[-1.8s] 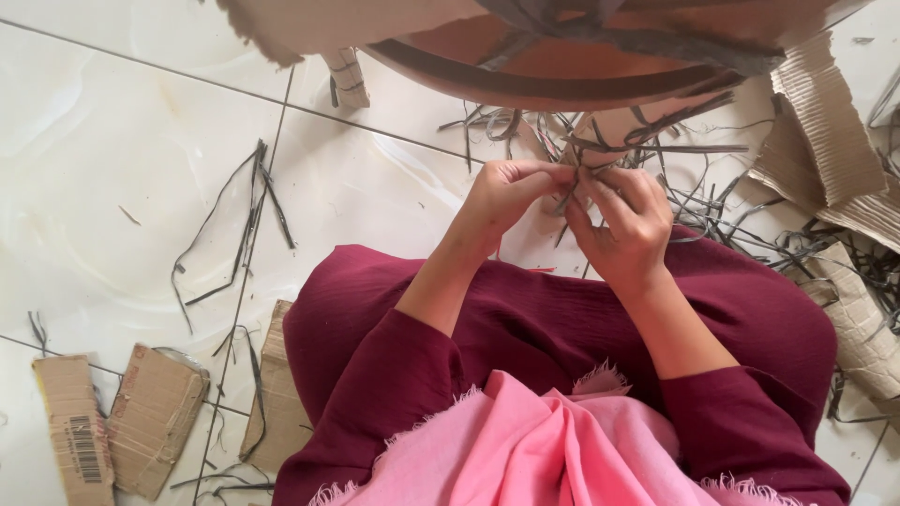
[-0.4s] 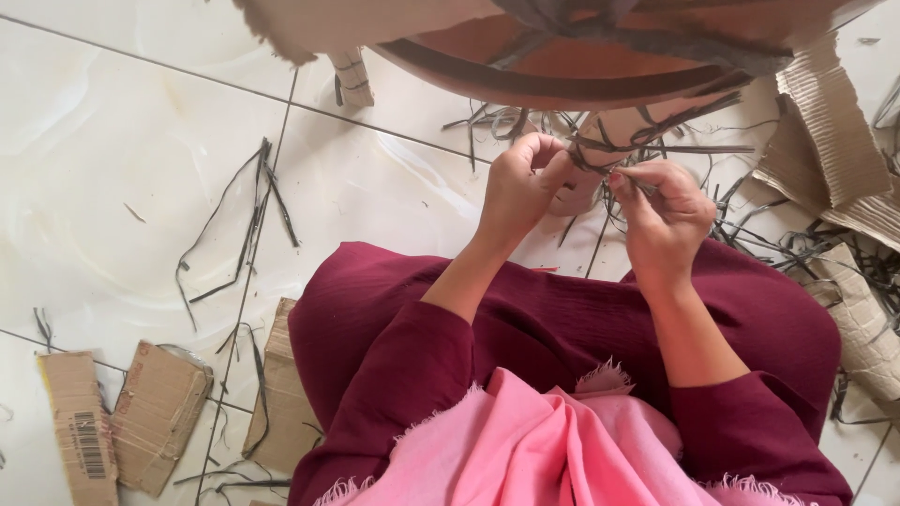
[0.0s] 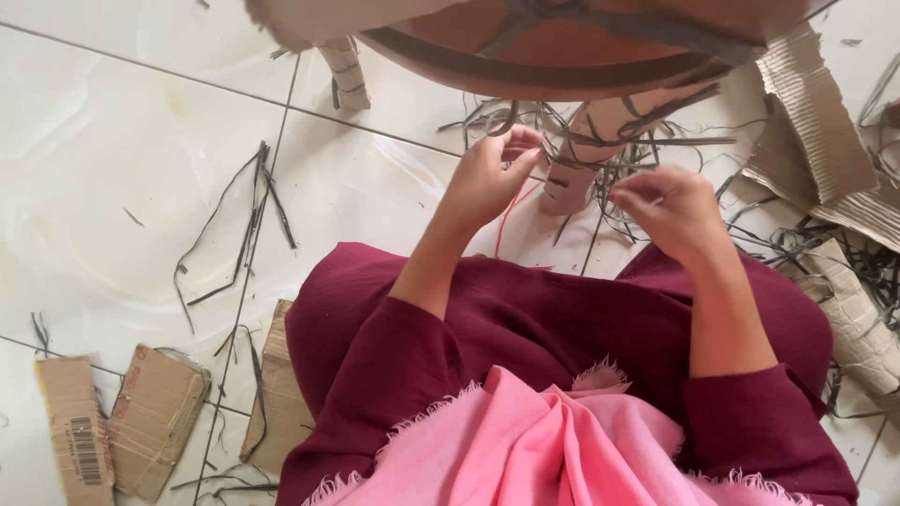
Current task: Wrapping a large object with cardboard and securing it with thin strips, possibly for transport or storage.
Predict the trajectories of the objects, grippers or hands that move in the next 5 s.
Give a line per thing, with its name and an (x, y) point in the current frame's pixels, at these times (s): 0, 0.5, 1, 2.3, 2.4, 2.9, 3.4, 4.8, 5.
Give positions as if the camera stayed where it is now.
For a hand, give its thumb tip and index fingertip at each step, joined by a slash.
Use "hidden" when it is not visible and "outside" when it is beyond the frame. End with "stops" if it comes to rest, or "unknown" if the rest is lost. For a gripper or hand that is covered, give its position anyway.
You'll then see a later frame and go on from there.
thin black plastic strip: hidden (619, 193) (639, 202) (615, 159) (607, 161) (586, 162) stops
left hand: (537, 154)/(541, 140) (513, 222)/(526, 217) (587, 221)/(580, 206) (564, 166)/(554, 148) (558, 162)/(535, 117) (563, 156)/(569, 145) (557, 163)/(559, 157) (544, 197)/(552, 195) (585, 202)/(581, 199)
right hand: (617, 199)/(618, 190) (605, 245)/(595, 235) (659, 222)/(652, 193) (695, 129)/(693, 120) (666, 123)/(663, 118) (604, 133)/(600, 137) (612, 150)/(612, 154) (561, 170)/(587, 179) (564, 182)/(592, 181)

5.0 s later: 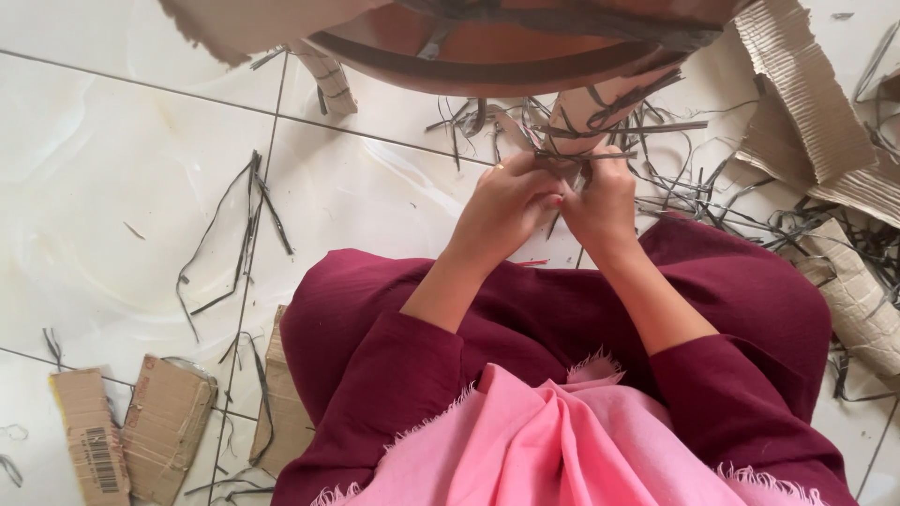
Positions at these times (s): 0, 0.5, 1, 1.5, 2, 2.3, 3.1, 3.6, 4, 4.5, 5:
thin black plastic strip: (562, 159) (582, 170) (558, 178) (543, 169) (547, 168) (557, 181) (565, 162) (570, 169) (577, 164) (564, 168) (552, 187)
left hand: (567, 195)/(563, 193) (573, 184)/(585, 181) (559, 187)/(567, 191) (549, 168)/(546, 166) (540, 149)/(536, 137) (536, 168)/(551, 197) (487, 148)/(496, 149) (554, 193)/(557, 171) (557, 172)/(551, 176) (554, 171)/(553, 167) (554, 181)/(555, 172)
right hand: (550, 176)/(577, 174) (585, 202)/(580, 201) (578, 185)/(571, 179) (577, 179)/(555, 195) (569, 190)/(553, 188) (572, 191)/(564, 195) (616, 163)/(590, 167) (600, 180)/(577, 184) (616, 165)/(592, 173) (586, 210)/(577, 203) (570, 195)/(556, 200)

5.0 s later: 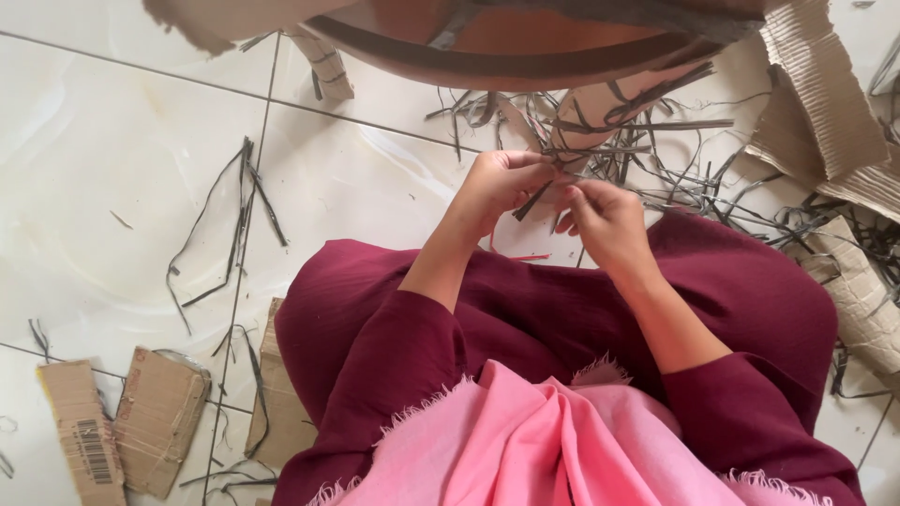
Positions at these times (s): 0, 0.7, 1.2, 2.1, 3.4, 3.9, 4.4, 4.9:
thin black plastic strip: (551, 180) (556, 166) (553, 166) (559, 161) (569, 159) (590, 162) stops
thin black plastic strip: hidden hidden hidden hidden hidden hidden (709, 205) (641, 178)
left hand: (554, 175)/(555, 165) (558, 175)/(553, 164) (552, 173)/(555, 170) (561, 175)/(558, 170) (537, 156)/(543, 162) (522, 229)/(527, 214) (555, 244)/(564, 231) (549, 247)/(557, 237)
right hand: (570, 189)/(555, 194) (566, 166)/(563, 169) (569, 168)/(553, 169) (567, 168)/(565, 184) (595, 166)/(602, 168) (649, 197)/(645, 185) (743, 213)/(724, 210) (656, 188)/(648, 178)

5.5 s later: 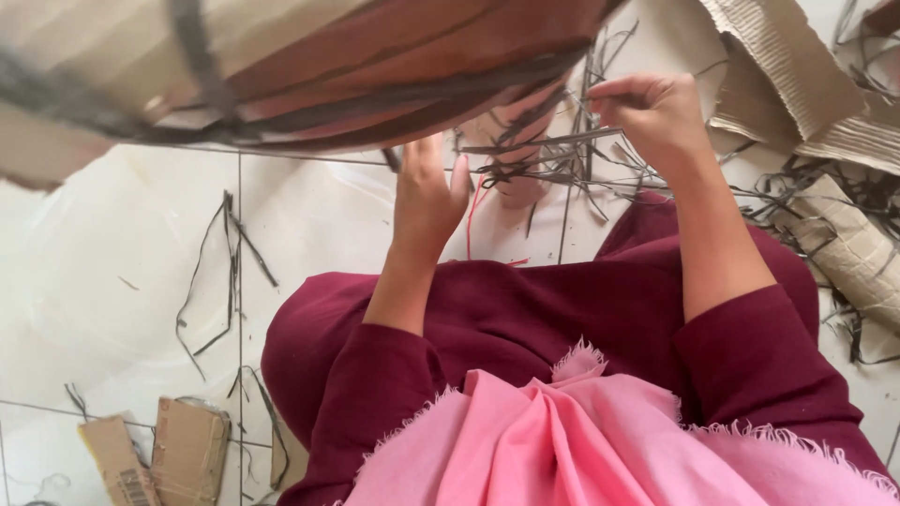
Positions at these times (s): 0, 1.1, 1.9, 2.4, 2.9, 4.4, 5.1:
thin black plastic strip: (579, 126) (525, 171) (503, 187) (507, 187) (508, 186) (510, 172) (506, 173)
left hand: (463, 164)/(439, 114) (512, 187)/(509, 178) (526, 191)/(522, 183) (521, 202)/(513, 188) (518, 210)/(518, 199) (465, 168)/(474, 163) (511, 182)/(505, 175)
right hand: (602, 110)/(592, 94) (548, 192)/(542, 189) (515, 206)/(511, 213) (514, 188)/(524, 178) (516, 189)/(516, 188) (546, 179)/(543, 176) (532, 198)/(530, 193)

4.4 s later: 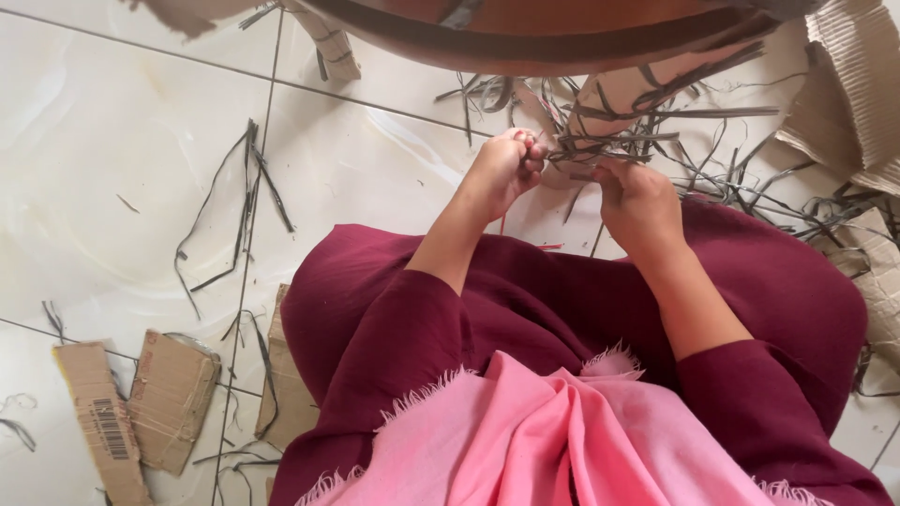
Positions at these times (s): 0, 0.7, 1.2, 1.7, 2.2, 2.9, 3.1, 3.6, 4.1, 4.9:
left hand: (518, 145)/(532, 141) (567, 167)/(559, 159) (571, 171)/(560, 163) (572, 172)/(563, 161) (566, 170)/(560, 157) (564, 177)/(561, 174) (567, 179)/(562, 174) (568, 175)/(559, 166) (563, 178)/(560, 173) (552, 154)/(550, 151)
right hand: (602, 171)/(599, 167) (589, 187)/(586, 182) (560, 221)/(556, 217) (571, 178)/(578, 161) (578, 180)/(571, 168) (572, 173)/(568, 162) (573, 169)/(572, 161) (584, 176)/(597, 160) (587, 176)/(593, 162) (595, 196)/(586, 187)

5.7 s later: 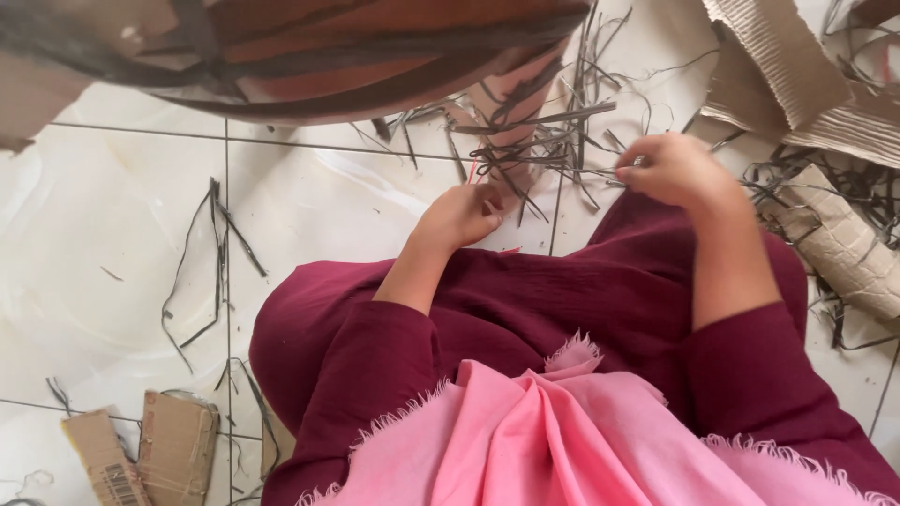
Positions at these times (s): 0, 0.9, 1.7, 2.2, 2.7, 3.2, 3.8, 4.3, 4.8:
round wooden table wrapped in cardboard: (345, 53) (324, 40) outside outside outside (146, 69) (285, 28) (283, 30) outside
left hand: (493, 221)/(497, 209) (476, 186)/(482, 138) (325, 183)/(274, 132) (21, 206)/(75, 178) (47, 212)/(41, 147) (153, 232)/(20, 254) (622, 236)/(634, 211) (594, 193)/(602, 165) (564, 188)/(564, 159)
right hand: (624, 178)/(623, 172) (560, 150)/(548, 129) (465, 208)/(464, 189) (339, 233)/(348, 218) (306, 241)/(341, 236) (371, 232)/(386, 231) (580, 86)/(580, 73) (586, 76)/(580, 73) (574, 97)/(579, 80)

